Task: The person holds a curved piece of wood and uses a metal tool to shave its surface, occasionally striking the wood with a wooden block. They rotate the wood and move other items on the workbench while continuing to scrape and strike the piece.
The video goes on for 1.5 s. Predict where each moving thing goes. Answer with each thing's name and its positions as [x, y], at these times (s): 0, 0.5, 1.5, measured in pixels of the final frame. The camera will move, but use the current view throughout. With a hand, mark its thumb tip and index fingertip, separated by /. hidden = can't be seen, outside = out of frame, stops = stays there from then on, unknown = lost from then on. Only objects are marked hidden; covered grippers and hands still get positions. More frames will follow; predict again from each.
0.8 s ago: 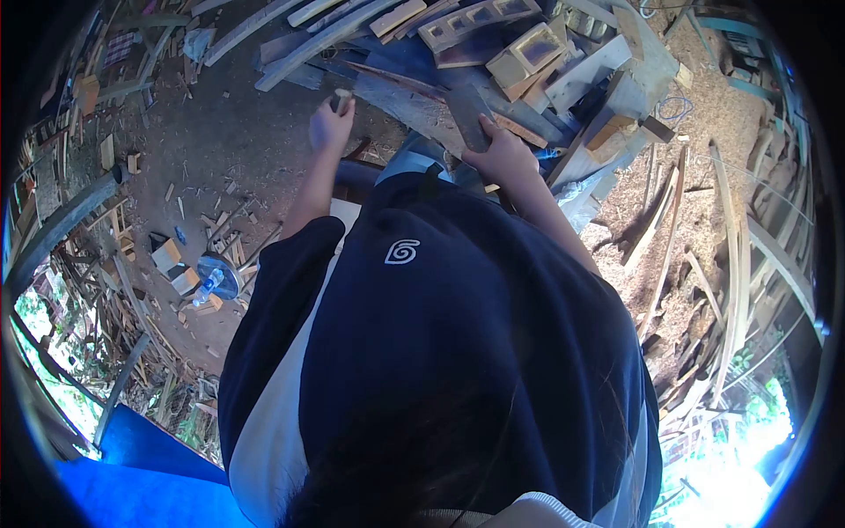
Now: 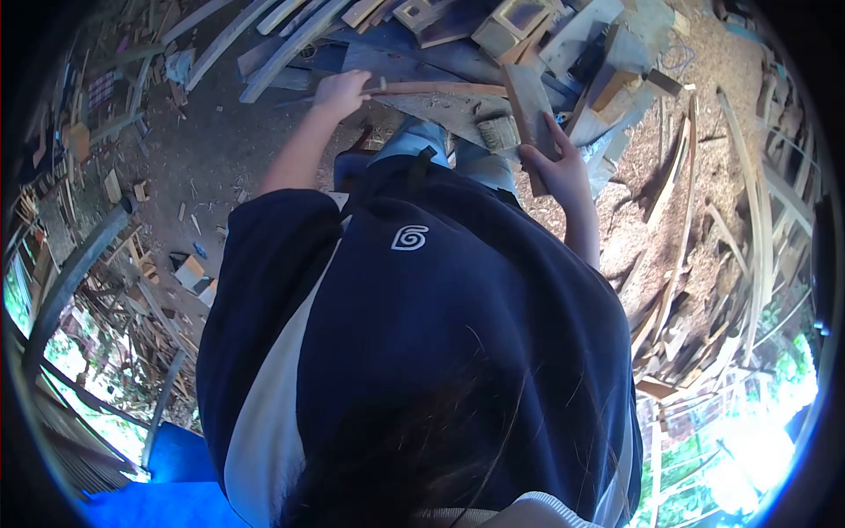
rectangular wooden block: [532, 121] [520, 133] [477, 129]
chisel with wooden handle: [368, 84] [393, 78] [382, 79]
left hand: [367, 95]/[368, 78] [385, 85]/[392, 69] [387, 83]/[374, 73]
right hand: [523, 150]/[546, 116] [510, 160]/[535, 126] [480, 169]/[490, 125]

